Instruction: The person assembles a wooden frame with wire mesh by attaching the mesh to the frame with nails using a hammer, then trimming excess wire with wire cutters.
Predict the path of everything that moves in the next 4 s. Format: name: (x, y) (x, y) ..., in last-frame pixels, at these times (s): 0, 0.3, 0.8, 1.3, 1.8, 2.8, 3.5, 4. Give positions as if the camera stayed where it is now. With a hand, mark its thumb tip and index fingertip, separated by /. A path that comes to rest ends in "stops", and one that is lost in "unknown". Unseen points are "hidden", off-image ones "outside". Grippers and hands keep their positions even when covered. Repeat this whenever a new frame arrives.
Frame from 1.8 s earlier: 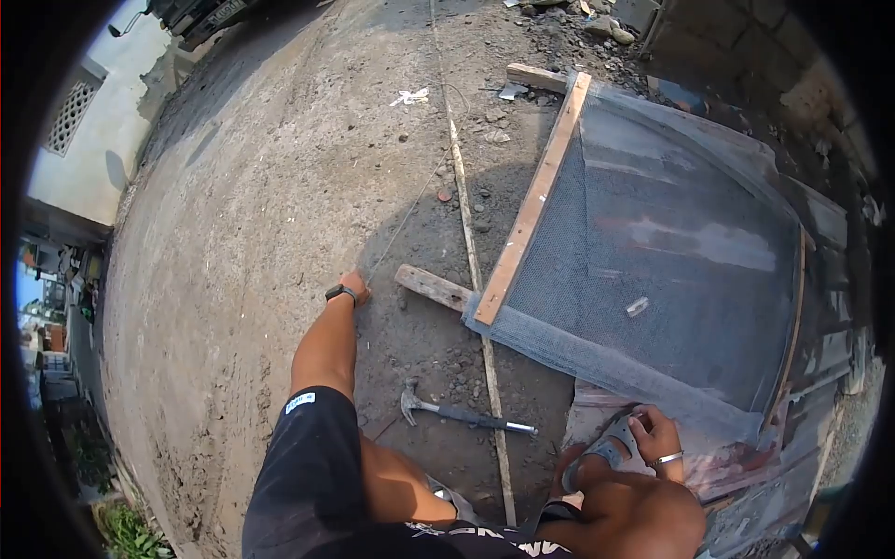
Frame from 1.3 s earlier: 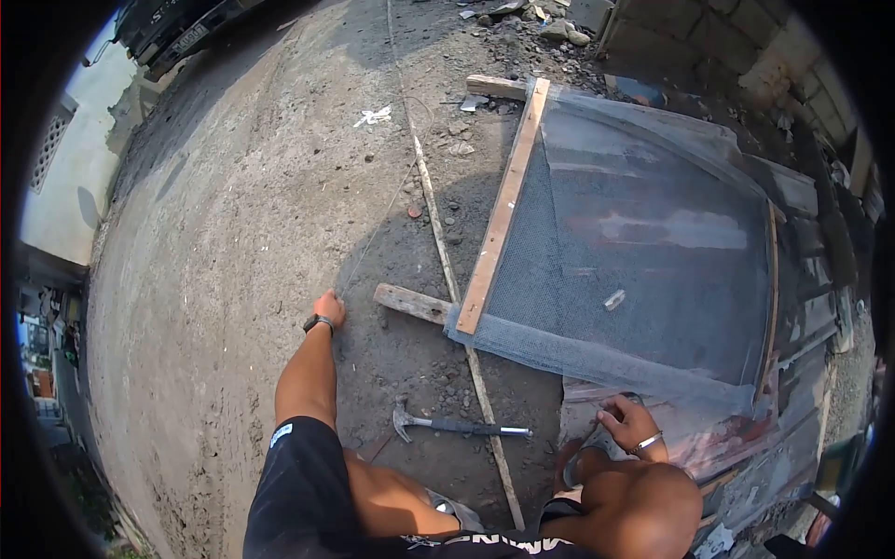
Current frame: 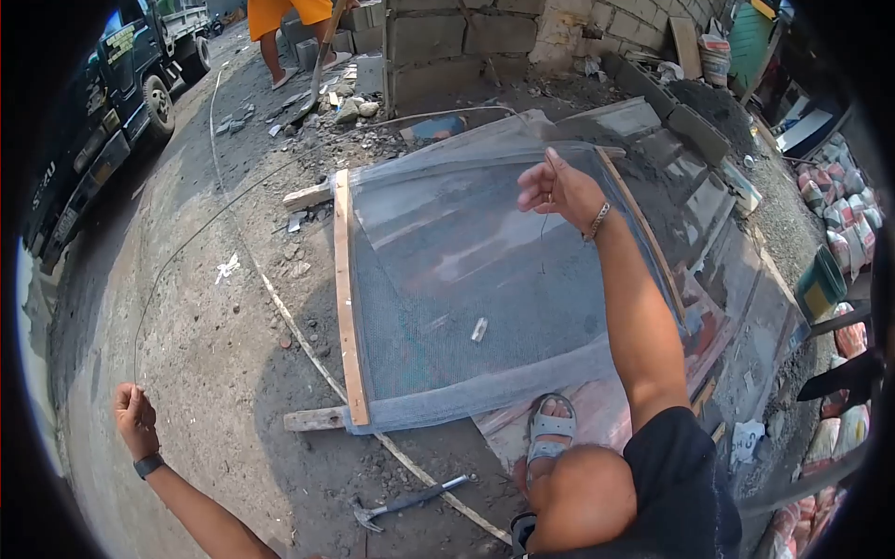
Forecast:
long thin metal wire: (280, 170) (292, 58) (208, 178) (193, 257) (219, 242) (100, 264) (117, 315) (167, 293)
left hand: (130, 384)/(135, 392) (151, 350)/(156, 354) (173, 339)/(178, 345) (200, 332)/(207, 334) (225, 320)/(234, 321) (175, 358)/(186, 349) (159, 346)/(166, 337) (204, 331)/(212, 328)
right hand: (545, 150)/(522, 180) (570, 209)/(560, 214) (565, 212)/(557, 198) (542, 203)/(531, 191) (501, 225)/(491, 208) (265, 396)/(270, 370) (320, 396)/(329, 403) (299, 375)/(299, 384)

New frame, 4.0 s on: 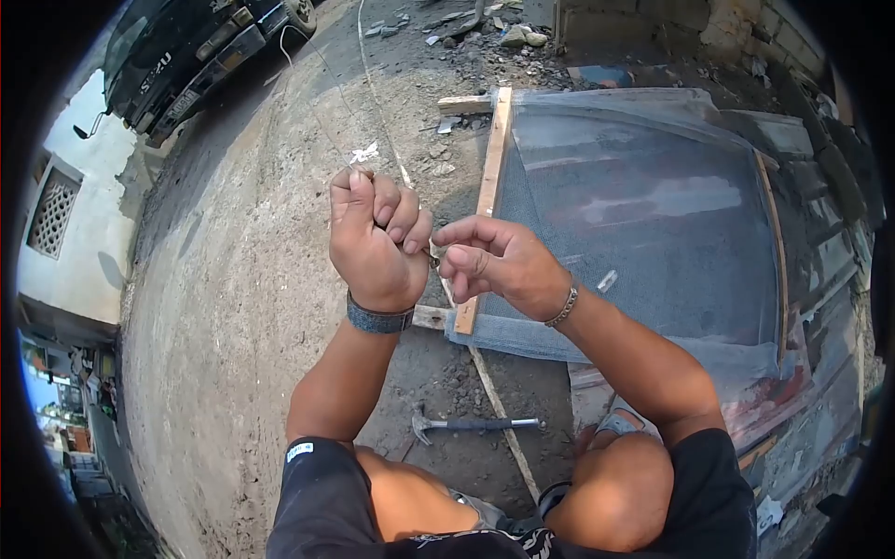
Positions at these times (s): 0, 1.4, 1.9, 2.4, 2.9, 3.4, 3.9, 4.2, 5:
long thin metal wire: (322, 126) (476, 204) (464, 194) (478, 196) (409, 208) (441, 253) (440, 290) (404, 314) (355, 319)
left hand: (354, 174)/(366, 172) (478, 224)/(494, 192) (448, 214)/(463, 186) (463, 220)/(479, 191) (485, 254)/(492, 233) (458, 270)/(470, 259) (524, 359)/(533, 348) (510, 356)/(515, 344) (460, 387)/(454, 383)
right hand: (448, 247)/(441, 259) (505, 207)/(508, 213) (488, 192)/(485, 177) (496, 195)/(489, 181) (515, 224)/(516, 232) (587, 281)/(586, 266) (616, 419)/(614, 418) (583, 419)/(582, 419) (572, 415)/(570, 410)

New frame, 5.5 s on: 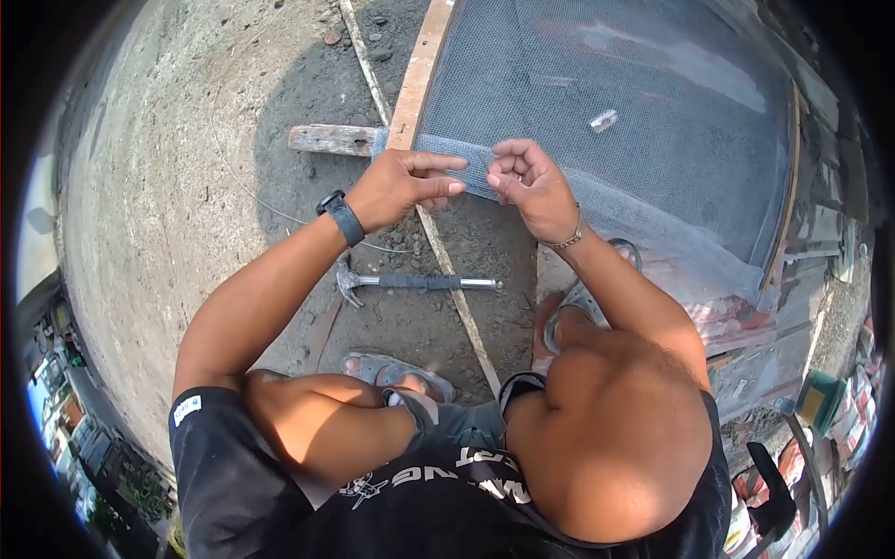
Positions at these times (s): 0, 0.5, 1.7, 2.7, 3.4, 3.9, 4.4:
claw hammer with gray grip: (415, 282) (415, 282) (413, 282) (416, 282) (508, 102) (513, 111) (527, 173)
small dark nail: (488, 169) (405, 141) (422, 146) (364, 86) (406, 158) (415, 152) (399, 164)
left hand: (460, 186)/(462, 172) (400, 142)/(404, 138) (420, 148)/(419, 140) (361, 90)/(358, 76) (407, 163)/(404, 156) (416, 158)/(413, 151) (397, 171)/(396, 167)
right hand: (489, 178)/(492, 154) (461, 250)/(459, 236) (474, 287)/(461, 267) (481, 291)/(472, 276) (507, 141)/(498, 128) (536, 126)/(522, 110) (557, 185)/(551, 167)

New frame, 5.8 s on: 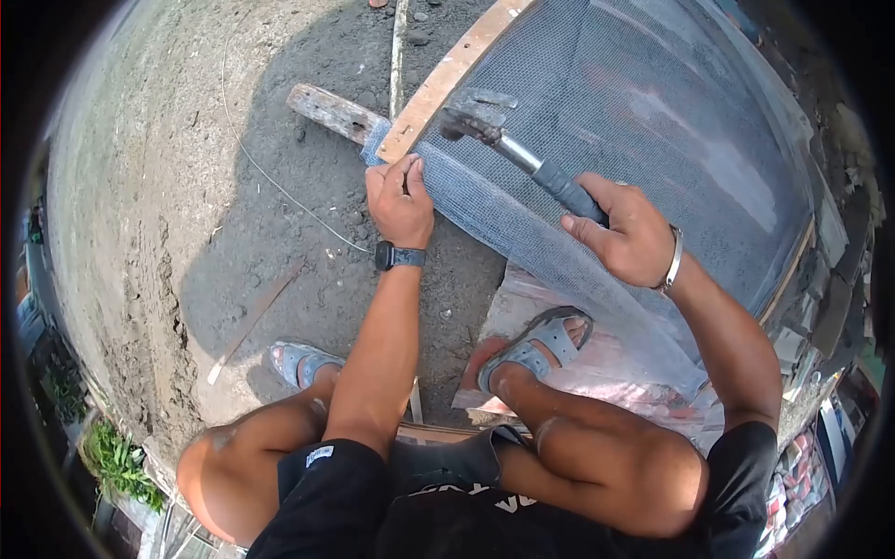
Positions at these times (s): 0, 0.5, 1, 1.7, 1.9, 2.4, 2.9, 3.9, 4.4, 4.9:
long thin metal wire: (240, 144) (240, 144) (240, 144) (240, 144) (240, 144) (240, 144) (240, 144) (246, 146) (301, 128) (683, 147)
claw hammer with gray grip: (545, 173) (538, 162) (536, 173) (534, 173) (542, 170) (498, 284) (484, 307) (494, 297) stops
left hand: (419, 163)/(414, 155) (415, 163)/(411, 156) (420, 164)/(413, 157) (414, 165)/(411, 160) (408, 167)/(405, 165) (274, 204)/(282, 201) (343, 239)/(347, 233) (366, 254)/(364, 247) (611, 238)/(572, 228) (543, 295)/(541, 159)
right hand: (571, 220)/(580, 212) (560, 209)/(572, 207) (560, 220)/(571, 217) (561, 220)/(570, 214) (569, 215)/(578, 211) (537, 296)/(531, 277) (508, 312)/(487, 294) (499, 212)/(492, 194) (466, 249)/(447, 198) (836, 162)/(812, 145)

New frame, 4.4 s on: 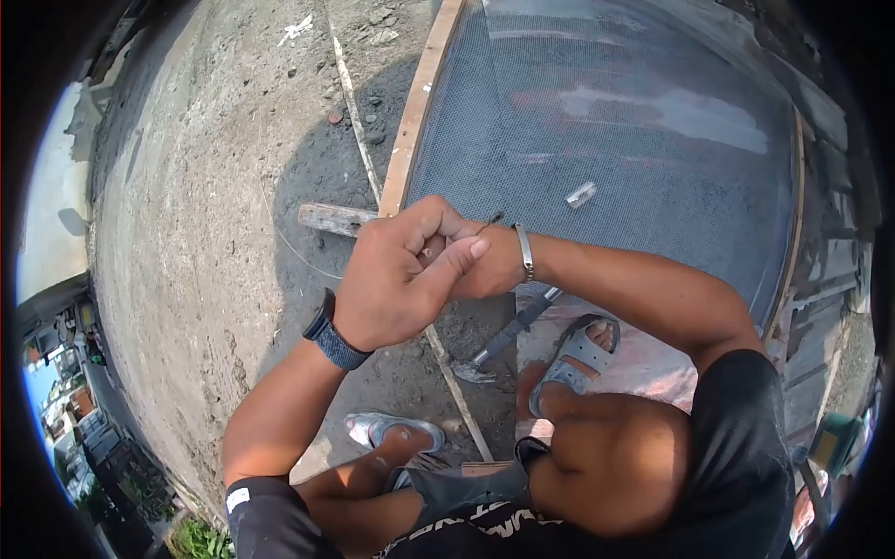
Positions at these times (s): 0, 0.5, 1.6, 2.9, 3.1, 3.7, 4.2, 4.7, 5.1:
long thin metal wire: (291, 249) (565, 131) (582, 98) (551, 235) (583, 197) (654, 165) (658, 146) (615, 168) (613, 176)
left hand: (481, 245)/(456, 251) (447, 304)/(439, 211) (403, 108)/(355, 86) (331, 157)/(349, 170) (319, 139)/(336, 153) (402, 222)/(412, 235) (421, 225)/(429, 238) (406, 238)/(411, 250) (405, 240)/(415, 248)
right hand: (423, 292)/(404, 262) (667, 27)/(623, 40) (758, 87)/(749, 71) (694, 123)/(689, 123) (707, 121)/(698, 113) (741, 110)/(732, 108) (741, 107)/(731, 104) (735, 106)/(730, 107) (736, 109)/(731, 111)

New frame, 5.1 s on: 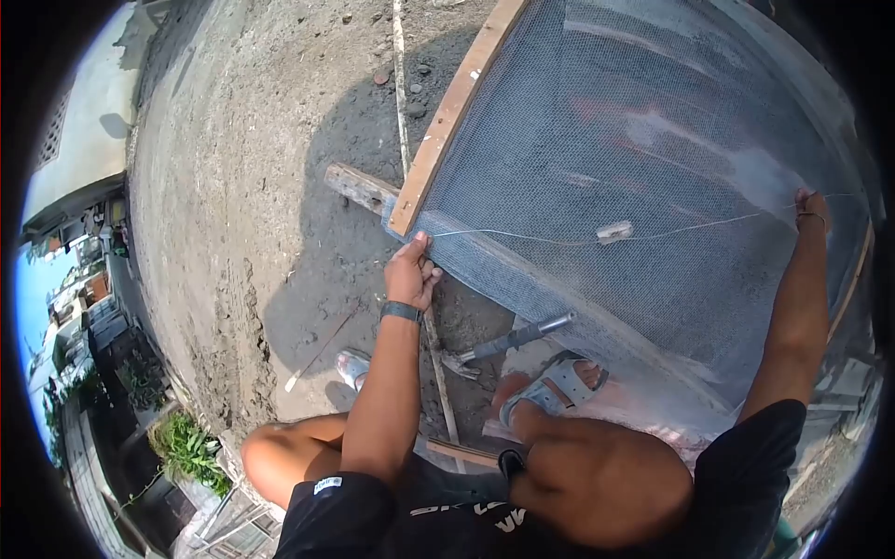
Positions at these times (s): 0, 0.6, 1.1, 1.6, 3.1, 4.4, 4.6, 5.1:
long thin metal wire: (650, 235) (671, 254) (701, 221) (702, 231) (697, 214) (653, 220) (656, 219) (679, 218)
right hand: (813, 192)/(808, 191) (818, 198)/(811, 196) (825, 203)/(819, 198) (826, 213)/(833, 221) (831, 201)/(829, 205) (824, 198)/(817, 195) stops

